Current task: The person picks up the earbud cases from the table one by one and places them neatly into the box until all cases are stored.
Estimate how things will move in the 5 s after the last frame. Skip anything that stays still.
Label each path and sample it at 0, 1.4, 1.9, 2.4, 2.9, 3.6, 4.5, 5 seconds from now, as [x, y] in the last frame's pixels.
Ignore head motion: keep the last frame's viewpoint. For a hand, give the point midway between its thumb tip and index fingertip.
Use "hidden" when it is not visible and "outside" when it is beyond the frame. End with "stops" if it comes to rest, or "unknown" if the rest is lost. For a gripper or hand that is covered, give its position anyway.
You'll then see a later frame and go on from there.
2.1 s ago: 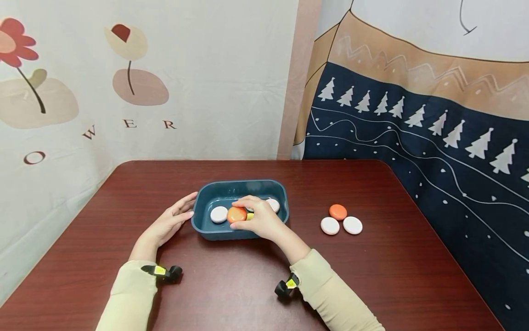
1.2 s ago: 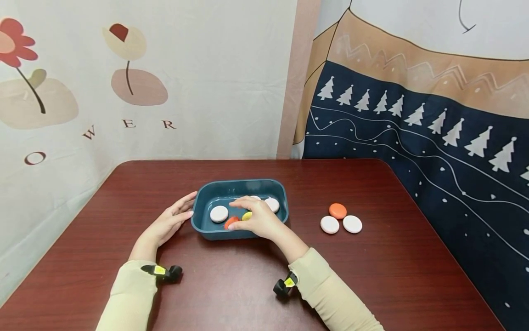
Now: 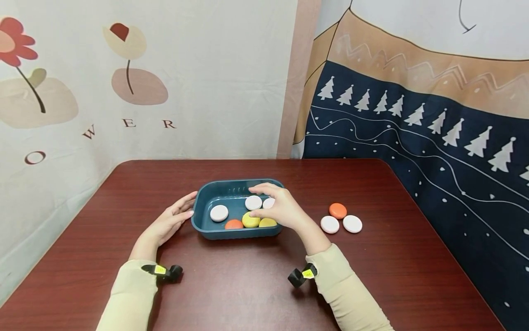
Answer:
right hand: [241, 203] [279, 187] [296, 186] [308, 186] [317, 190] [323, 196] [328, 205] [327, 209]

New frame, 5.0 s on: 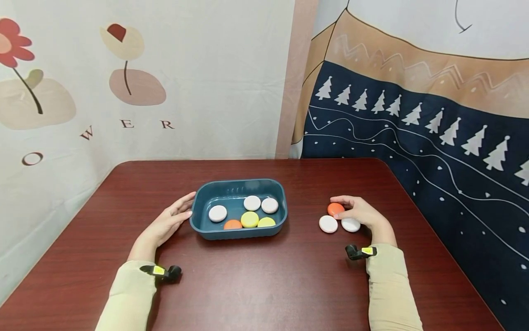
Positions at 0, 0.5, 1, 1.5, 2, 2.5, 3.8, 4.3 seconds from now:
round orange earbud case: [336, 211] [336, 210] [336, 210] [335, 208] [332, 203] [328, 198] [312, 189] [297, 192]
right hand: [325, 209] [326, 210] [326, 208] [324, 206] [322, 201] [318, 196] [301, 187] [284, 190]

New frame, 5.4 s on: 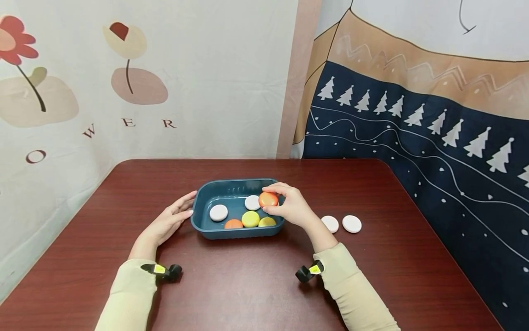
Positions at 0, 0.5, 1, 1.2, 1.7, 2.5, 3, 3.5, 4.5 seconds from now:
round orange earbud case: [269, 200] [257, 202] [249, 202] [246, 202] [239, 205] [238, 211] stops
right hand: [255, 199] [244, 201] [235, 201] [233, 201] [226, 203] [226, 202] [229, 202] [235, 202] [251, 204]

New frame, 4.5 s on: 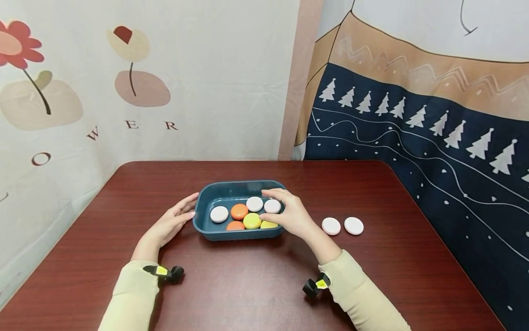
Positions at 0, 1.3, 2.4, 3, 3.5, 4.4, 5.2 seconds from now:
right hand: [253, 205] [281, 210] [304, 213] [311, 217] [318, 220] stops

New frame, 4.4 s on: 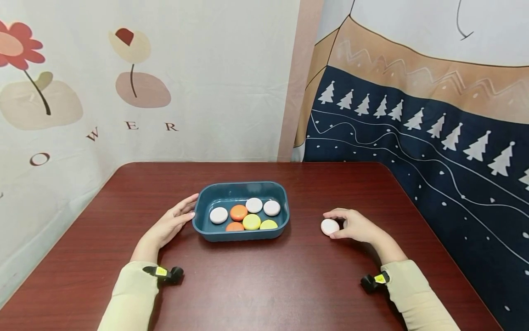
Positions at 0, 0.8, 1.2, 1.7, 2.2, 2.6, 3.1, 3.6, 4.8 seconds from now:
round white earbud case: [330, 227] [329, 223] [327, 221] [320, 218] [308, 214] [299, 212] [286, 211] [272, 211] [241, 215]
right hand: [320, 228] [320, 224] [317, 221] [310, 217] [297, 213] [288, 210] [274, 211] [260, 211] [229, 214]

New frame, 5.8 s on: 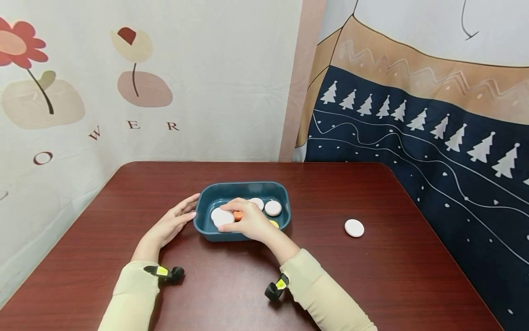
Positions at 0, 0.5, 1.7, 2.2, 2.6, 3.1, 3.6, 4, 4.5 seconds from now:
round white earbud case: [224, 220] [218, 221] [215, 228] stops
right hand: [211, 219] [206, 220] [215, 216] [226, 213] [235, 211] [248, 210] [261, 211] [272, 213] [290, 215]

